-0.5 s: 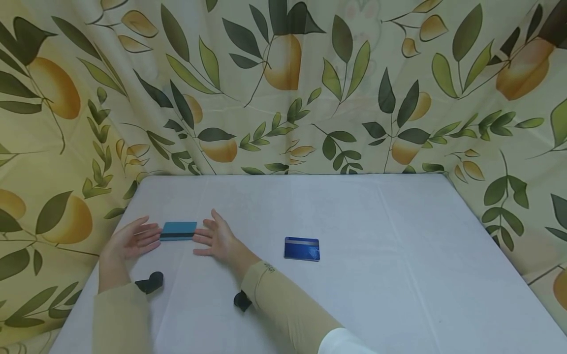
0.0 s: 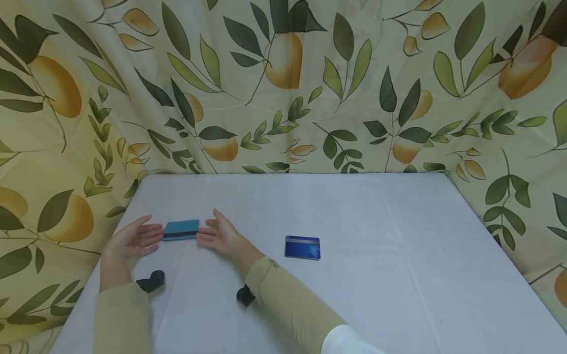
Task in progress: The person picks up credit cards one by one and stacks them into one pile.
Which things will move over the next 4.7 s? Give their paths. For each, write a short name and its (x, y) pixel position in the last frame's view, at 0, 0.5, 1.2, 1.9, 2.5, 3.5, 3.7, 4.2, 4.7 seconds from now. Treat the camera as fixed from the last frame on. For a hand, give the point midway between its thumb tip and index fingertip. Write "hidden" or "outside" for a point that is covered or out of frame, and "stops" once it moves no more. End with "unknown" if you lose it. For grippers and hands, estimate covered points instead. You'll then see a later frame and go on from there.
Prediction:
teal card with black stripe: (182, 230) (184, 231) (189, 230) (190, 229) (196, 221) (213, 219) (219, 220) (235, 222) (255, 225)
left hand: (168, 219) (170, 222) (180, 226) (184, 229) (189, 225) (205, 222) (211, 222) (227, 224) (249, 228)
right hand: (220, 215) (221, 216) (218, 225) (216, 228) (221, 222) (240, 221) (244, 221) (262, 223) (282, 228)

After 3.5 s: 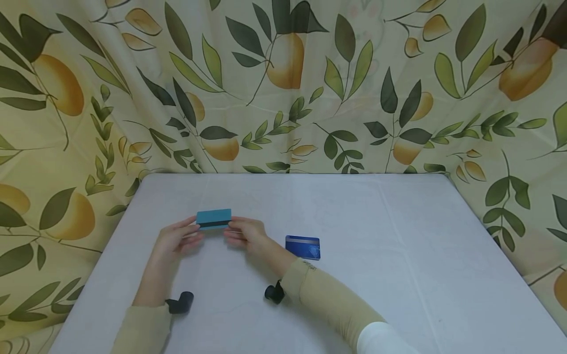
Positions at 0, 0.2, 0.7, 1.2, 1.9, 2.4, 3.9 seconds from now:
teal card with black stripe: (214, 218) (220, 219) (235, 221) (256, 225) (284, 233) (299, 238) (303, 246)
left hand: (206, 221) (211, 222) (228, 223) (249, 228) (278, 234) (293, 238) (297, 246)
right hand: (240, 220) (245, 221) (262, 223) (282, 228) (311, 238) (326, 244) (330, 251)

